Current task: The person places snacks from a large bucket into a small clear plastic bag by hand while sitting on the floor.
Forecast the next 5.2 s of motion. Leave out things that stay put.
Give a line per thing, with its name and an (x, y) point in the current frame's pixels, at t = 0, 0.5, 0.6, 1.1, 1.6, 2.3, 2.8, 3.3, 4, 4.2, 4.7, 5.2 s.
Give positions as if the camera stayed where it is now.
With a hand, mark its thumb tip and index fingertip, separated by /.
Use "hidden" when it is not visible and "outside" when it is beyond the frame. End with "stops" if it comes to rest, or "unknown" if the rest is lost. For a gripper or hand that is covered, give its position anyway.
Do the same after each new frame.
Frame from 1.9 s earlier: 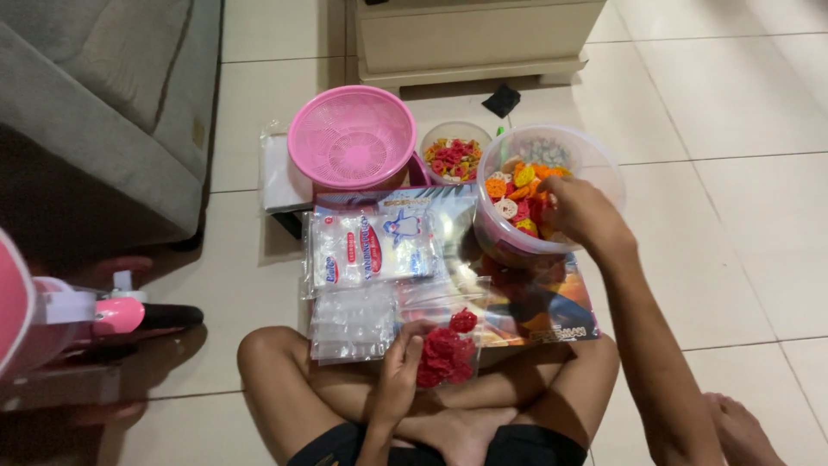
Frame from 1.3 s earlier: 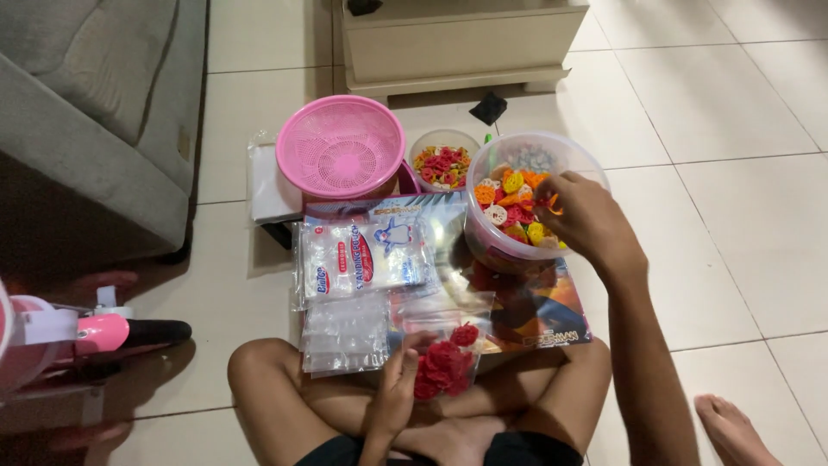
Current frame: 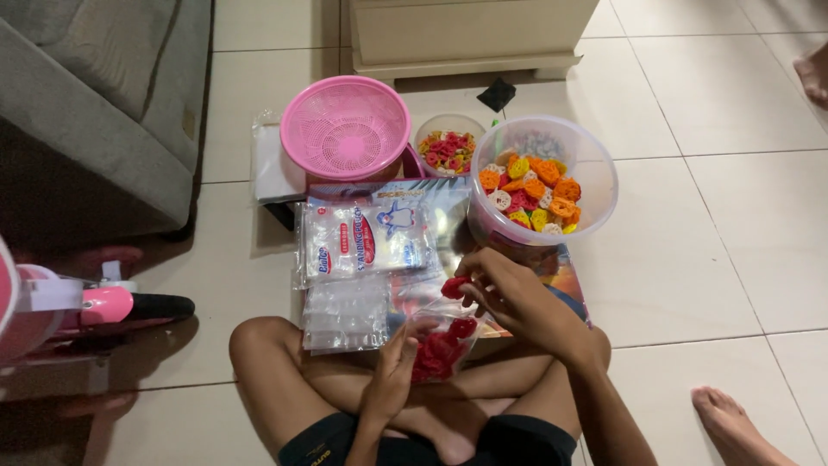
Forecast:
small clear plastic bag of red snacks: (440, 347) (444, 351) (442, 349) (437, 359) (440, 355) (412, 372) (413, 369) (429, 360) (427, 356) (435, 356) (434, 361) (431, 369)
red wheel-shaped cracker: (455, 287) (446, 314) hidden hidden hidden hidden hidden hidden hidden hidden hidden hidden
red wheel-shaped cracker: hidden hidden hidden hidden hidden hidden hidden hidden (529, 212) (475, 319) (453, 341) (447, 341)
left hand: (410, 339)/(438, 326) (416, 343)/(442, 322) (413, 341)/(435, 321) (437, 403)/(437, 323) (454, 409)/(450, 315) (376, 371)/(430, 314) (392, 379)/(444, 322) (426, 395)/(434, 327) (427, 397)/(440, 317) (441, 408)/(445, 319) (433, 410)/(443, 319) (407, 427)/(442, 326)
right hand: (468, 288)/(463, 283) (455, 305)/(457, 306) (452, 306)/(453, 308) (452, 350)/(437, 348) (461, 354)/(457, 350) (528, 189)/(534, 180) (531, 195)/(538, 183) (513, 224)/(518, 196) (536, 224)/(528, 209) (485, 311)/(472, 309) (461, 335)/(453, 339) (463, 343)/(452, 334)

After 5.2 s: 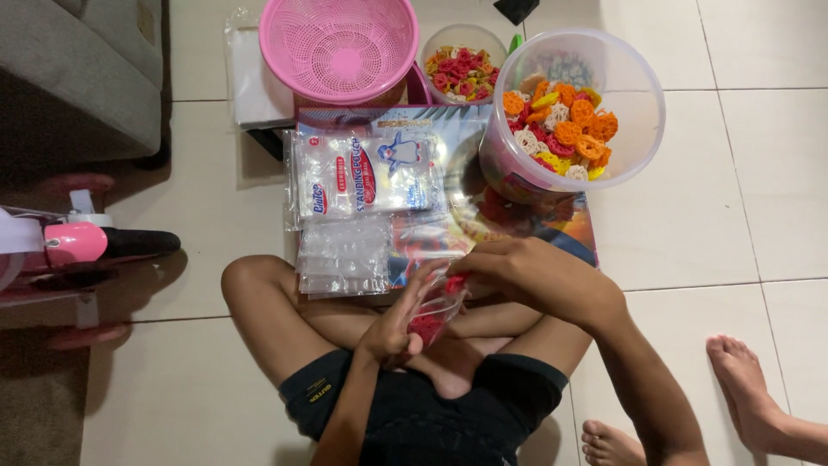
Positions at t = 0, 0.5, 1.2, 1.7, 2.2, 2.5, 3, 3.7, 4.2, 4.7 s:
small clear plastic bag of red snacks: (433, 311) (435, 313) (423, 307) (422, 304) (423, 310) (430, 312) (427, 317) (422, 293) (444, 263) (443, 266)
red wheel-shaped cracker: hidden hidden hidden hidden (543, 173) (447, 266) (435, 285) hidden hidden hidden
left hand: (408, 369)/(446, 265) (408, 364)/(449, 267) (411, 329)/(440, 255) (409, 319)/(459, 265) (414, 323)/(444, 259) (423, 344)/(441, 263) (413, 347)/(444, 267) (385, 290)/(437, 238) (449, 299)/(431, 255) (450, 303)/(431, 261)
right hand: (471, 286)/(459, 276) (474, 286)/(460, 280) (538, 157)/(539, 140) (551, 170)/(532, 162) (546, 189)/(540, 169) (456, 265)/(441, 263) (454, 286)/(443, 276) (440, 307)/(440, 248) (440, 299)/(446, 247) (446, 291)/(448, 254)

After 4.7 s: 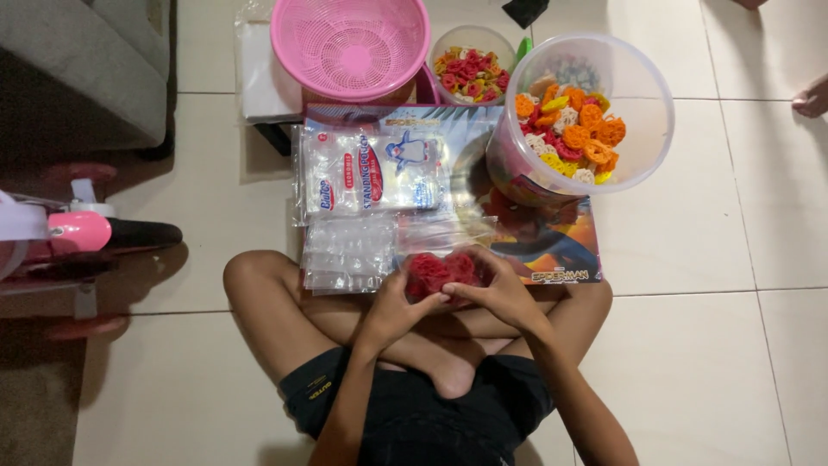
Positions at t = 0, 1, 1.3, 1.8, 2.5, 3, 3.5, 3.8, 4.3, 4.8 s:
small clear plastic bag of red snacks: (444, 265) (439, 276) (437, 276) (445, 291) (438, 288) (441, 291) (441, 287) (435, 286) stops
red wheel-shaped cracker: hidden hidden (527, 125) (502, 217) (463, 254) (472, 251) hidden hidden hidden hidden
left hand: (450, 302)/(431, 260) (438, 287)/(436, 264) (436, 285)/(432, 266) (445, 303)/(441, 275) (439, 299)/(429, 273) (443, 300)/(434, 267) (419, 294)/(430, 277) (410, 285)/(436, 270) (403, 277)/(431, 271) (400, 277)/(429, 262)
right hand: (446, 290)/(449, 253) (522, 136)/(511, 127) (531, 137)/(518, 127) (508, 230)/(506, 222) (468, 260)/(461, 266) (485, 251)/(470, 249) (473, 258)/(467, 251) (500, 250)/(487, 238) (544, 157)/(526, 151) (552, 163)/(527, 167)

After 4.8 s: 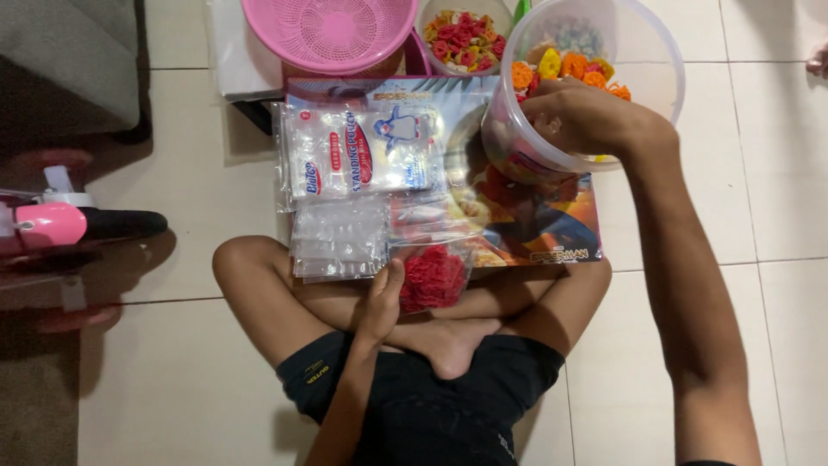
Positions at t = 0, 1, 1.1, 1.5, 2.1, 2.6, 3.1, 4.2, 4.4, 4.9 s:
small clear plastic bag of red snacks: (432, 269) (434, 268) (433, 268) (429, 271) (432, 270) (434, 271) (434, 270) (422, 243) (437, 241) (450, 240)
red wheel-shaped cracker: hidden hidden hidden hidden (562, 137) (563, 133) (498, 194) (507, 194) (497, 187) (494, 192)
left hand: (397, 259)/(427, 242) (401, 255)/(434, 250) (403, 257)/(434, 257) (401, 260)/(431, 249) (403, 264)/(429, 247) (400, 258)/(432, 246) (405, 265)/(435, 258) (393, 271)/(411, 229) (418, 275)/(424, 229) (450, 288)/(426, 219)
right hand: (554, 135)/(528, 140) (571, 143)/(538, 143) (565, 144)/(541, 152) (569, 142)/(553, 134) (562, 157)/(546, 129) (572, 146)/(564, 123) (490, 232)/(474, 210) (457, 252)/(486, 192) (424, 281)/(484, 177) (418, 285)/(477, 184)

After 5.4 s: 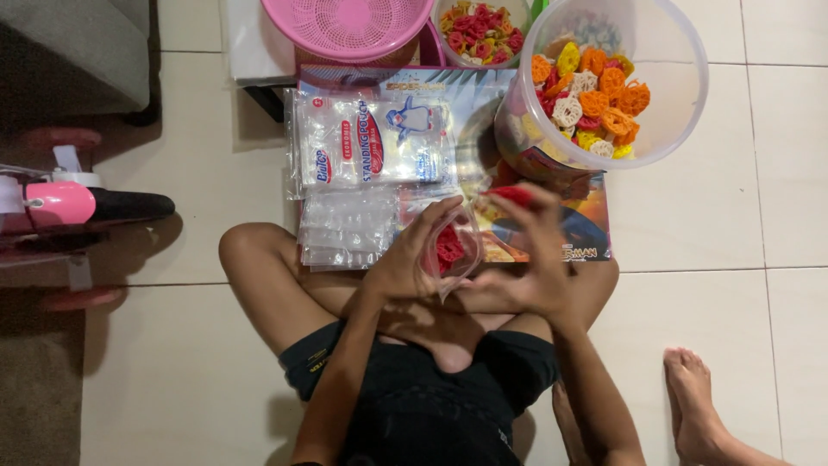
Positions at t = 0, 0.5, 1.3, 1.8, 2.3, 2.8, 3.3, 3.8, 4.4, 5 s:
small clear plastic bag of red snacks: (450, 249) (457, 262) (453, 266) (453, 261) (451, 262) (446, 258) (426, 258) (441, 210) (437, 227) (442, 227)
red wheel-shaped cracker: hidden hidden hidden hidden (579, 134) (450, 238) hidden hidden hidden hidden
left hand: (471, 297)/(460, 197) (477, 295)/(469, 215) (477, 304)/(464, 220) (474, 300)/(459, 214) (475, 299)/(459, 216) (470, 285)/(456, 210) (414, 240)/(434, 200) (441, 231)/(427, 196) (444, 243)/(422, 200) (444, 236)/(433, 203)
right hand: (476, 264)/(496, 194) (489, 255)/(477, 249) (564, 108)/(587, 72) (564, 107)/(587, 71) (586, 151)/(585, 132) (474, 241)/(458, 231) (433, 290)/(426, 229) (441, 242)/(448, 205) (449, 234)/(448, 206) (451, 219)/(451, 191)

